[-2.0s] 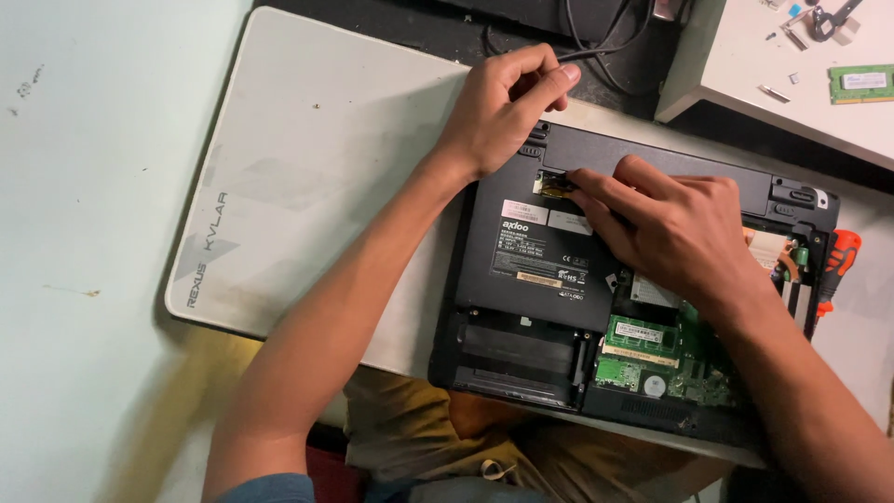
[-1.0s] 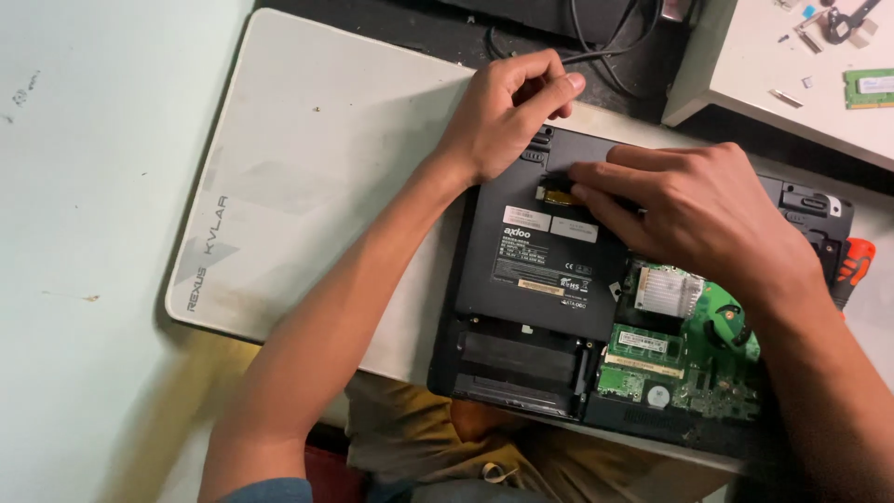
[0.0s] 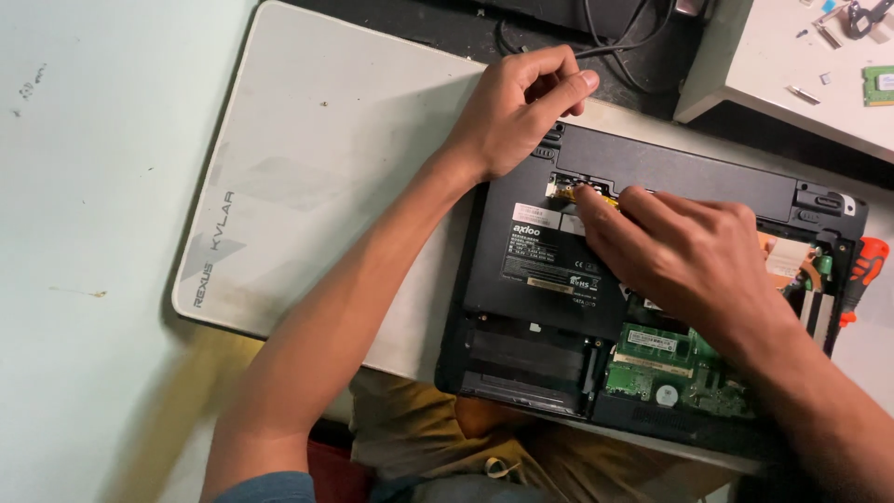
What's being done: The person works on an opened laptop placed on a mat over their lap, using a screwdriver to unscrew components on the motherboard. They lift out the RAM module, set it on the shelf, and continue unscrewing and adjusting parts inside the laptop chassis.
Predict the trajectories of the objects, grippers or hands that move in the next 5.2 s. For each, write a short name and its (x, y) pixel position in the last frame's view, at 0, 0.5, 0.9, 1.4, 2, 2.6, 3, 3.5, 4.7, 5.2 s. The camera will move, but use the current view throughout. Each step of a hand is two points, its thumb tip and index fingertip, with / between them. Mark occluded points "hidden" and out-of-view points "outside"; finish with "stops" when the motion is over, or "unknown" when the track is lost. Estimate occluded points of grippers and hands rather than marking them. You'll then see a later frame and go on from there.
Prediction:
right hand: (594, 209)/(584, 198) (588, 216)/(582, 191) (591, 216)/(584, 191) (590, 220)/(581, 196) (591, 223)/(581, 194) (586, 232)/(586, 197) (592, 195)/(587, 186) (597, 192)/(608, 199) (607, 186)/(635, 188) (604, 182)/(636, 186)

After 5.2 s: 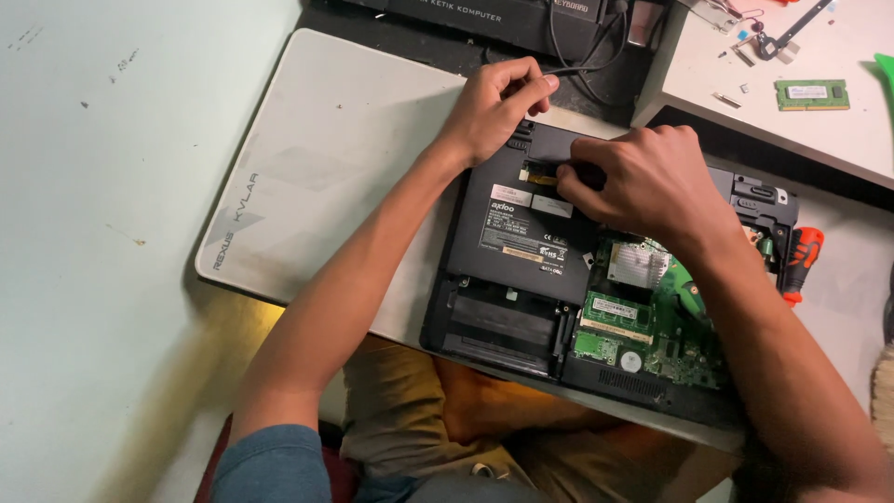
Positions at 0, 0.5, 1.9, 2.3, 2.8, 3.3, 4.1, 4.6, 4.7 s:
yellow-taped cable: (541, 177) (541, 177) (549, 180) (555, 176) (552, 175) (550, 175) (526, 64) (660, 146) (685, 198)
black curved tweezers: (587, 173) (590, 173) (636, 180) (628, 192) (627, 186) (629, 184) (718, 132) (730, 173) (732, 179)
left hand: (557, 80)/(540, 110) (556, 82)/(538, 111) (574, 174)/(556, 165) (585, 183)/(560, 158) (591, 173)/(549, 165) (584, 178)/(555, 162) (524, 49)/(487, 80) (617, 149)/(602, 152) (651, 194)/(640, 187)
right hand: (566, 169)/(594, 174) (568, 174)/(595, 185) (624, 188)/(654, 192) (617, 189)/(654, 204) (613, 190)/(647, 200) (614, 189)/(653, 204) (695, 133)/(714, 150) (771, 182)/(786, 166) (671, 219)/(711, 165)

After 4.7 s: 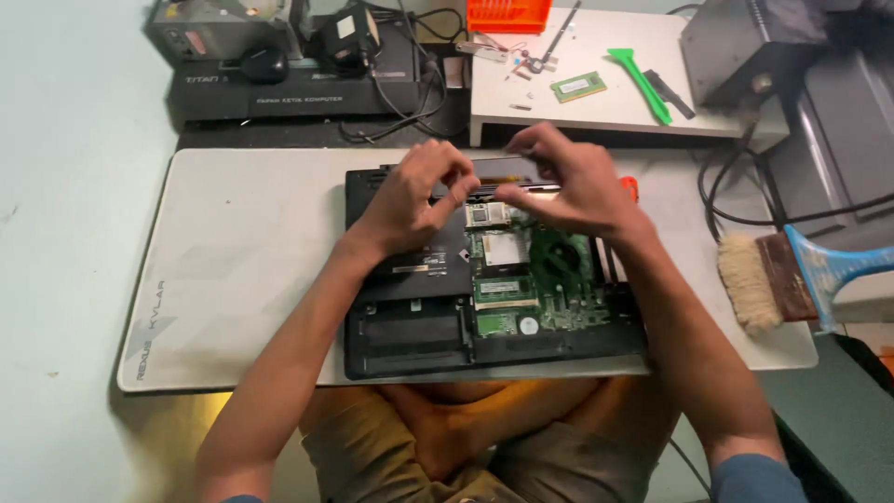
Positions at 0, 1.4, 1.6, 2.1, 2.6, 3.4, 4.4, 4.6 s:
black curved tweezers: (524, 156) (642, 96) (648, 95) (624, 71) (622, 92) stops
orange and black screwdriver: (630, 190) (630, 190) (630, 190) (630, 190) (630, 190) (622, 145) (604, 164) (560, 245)
left hand: (478, 185)/(469, 183) (407, 142)/(408, 127) (399, 142)/(398, 132) (407, 148)/(406, 146) (402, 141)/(402, 145) (513, 276)/(502, 255) (493, 277)/(492, 246) (485, 273)/(489, 242)
right hand: (498, 198)/(510, 152) (642, 121)/(645, 98) (641, 111)/(647, 81) (624, 79)/(630, 69) (648, 101)/(659, 109) (622, 156)/(617, 142) (604, 185)/(589, 176) (535, 286)/(561, 256)

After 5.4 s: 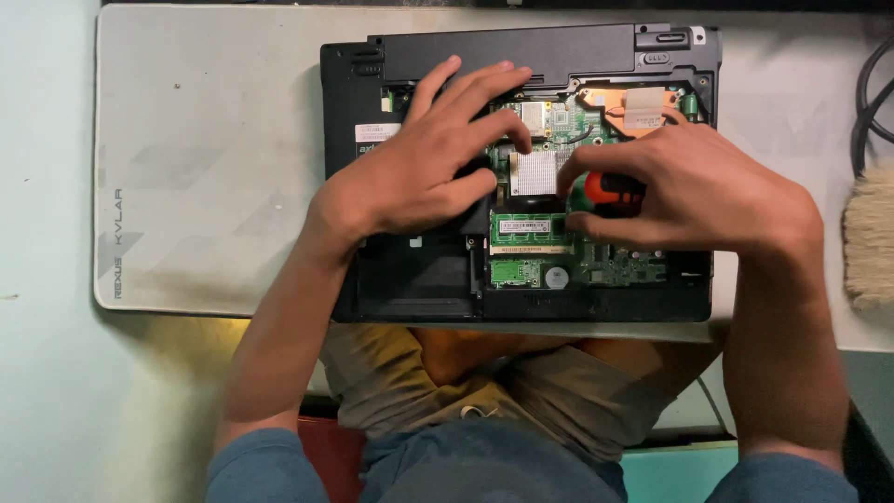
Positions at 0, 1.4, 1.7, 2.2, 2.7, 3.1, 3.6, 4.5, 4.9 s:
black curved tweezers: hidden hidden hidden (552, 112) (479, 225) (482, 221) hidden hidden hidden
orange and black screwdriver: (610, 189) outside outside (705, 243) (723, 189) (678, 184) (659, 187) stops
left hand: (486, 176)/(515, 165) (498, 183)/(497, 182) (503, 173)/(501, 171) (535, 176)/(555, 130) (453, 221)/(448, 230) (442, 205)/(461, 223) (435, 205)/(464, 217) (449, 207)/(476, 215) (449, 209)/(473, 219)
right hand: (579, 221)/(575, 195) outside outside (626, 223)/(650, 183) (749, 156)/(692, 171) (680, 162)/(665, 173) (658, 159)/(659, 171) (656, 163)/(659, 175) (653, 166)/(658, 177)

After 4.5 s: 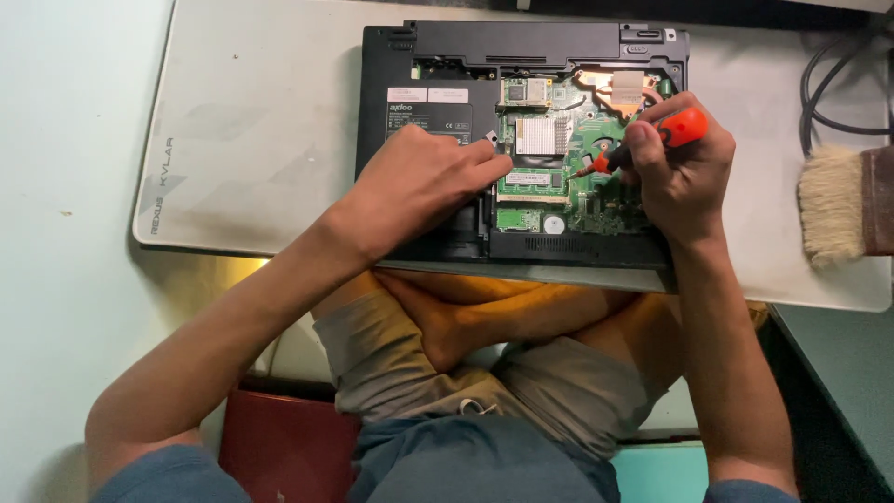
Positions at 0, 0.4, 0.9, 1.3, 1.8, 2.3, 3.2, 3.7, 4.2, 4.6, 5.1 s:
black curved tweezers: hidden hidden hidden hidden hidden (493, 103) (455, 62) stops
orange and black screwdriver: (643, 145) (640, 149) (642, 149) (645, 149) (708, 144) (561, 181) outside outside outside outside outside
green RAM module: (531, 180) (531, 180) (531, 180) (531, 180) (531, 180) (519, 175) outside outside outside outside outside
left hand: (462, 163)/(484, 170) (461, 166)/(482, 173) (471, 167)/(482, 180) (466, 171)/(478, 183) (443, 169)/(464, 172) (497, 110)/(488, 108) (316, 270)/(296, 260) unknown
right hand: (637, 122)/(640, 137) (634, 126)/(639, 139) (636, 126)/(640, 141) (638, 126)/(639, 140) (720, 125)/(696, 131) (551, 198)/(556, 172) outside outside outside outside outside

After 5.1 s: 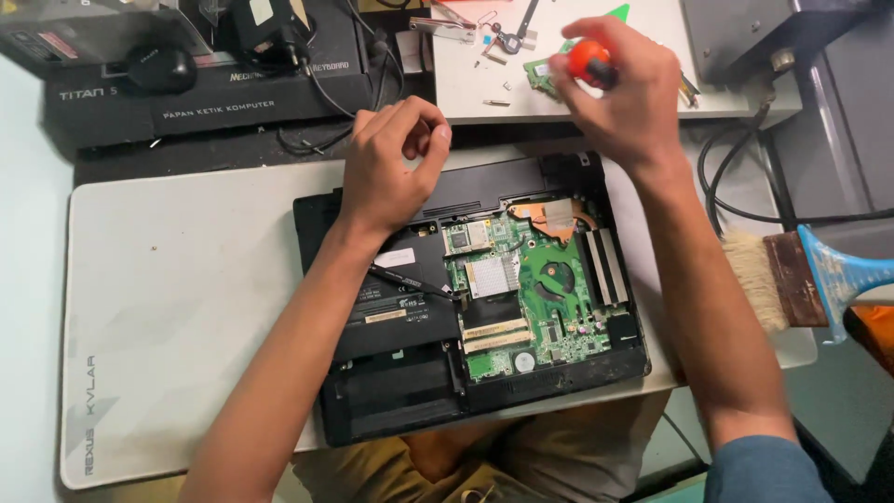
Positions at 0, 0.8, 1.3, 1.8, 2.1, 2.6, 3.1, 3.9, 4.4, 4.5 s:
black opened laptop: (472, 296) (472, 296) (472, 296) (472, 296) (471, 290) (484, 317) (483, 320) (470, 295) stops
orange and black screwdriver: (592, 64) (600, 84) (591, 118) (571, 145) (591, 139) (540, 151) (539, 154) (578, 125) (556, 201) (571, 187)
green RAM module: (562, 73) (557, 86) (551, 121) (528, 151) (559, 144) (518, 147) (509, 140) (533, 123) (517, 178) (505, 155)
green RAM module: (541, 74) (541, 74) (541, 74) (526, 147) (559, 140) (518, 144) (509, 136) (533, 119) (517, 171) (505, 148)
left hand: (442, 130)/(440, 141) (452, 144)/(448, 154) (461, 153)/(457, 159) (474, 160)/(470, 142) (482, 183)/(468, 169) (511, 217)/(496, 200) (510, 217)/(499, 199) (491, 208)/(460, 172) (514, 184)/(510, 171) (495, 155)/(498, 141)
right hand: (554, 59)/(566, 40) (588, 110)/(578, 83) (580, 134)/(572, 109) (552, 165)/(550, 148) (593, 158)/(592, 143) (536, 172)/(548, 143) (532, 175)/(543, 140) (539, 148)/(551, 125) (530, 207)/(536, 161) (532, 200)/(551, 146)

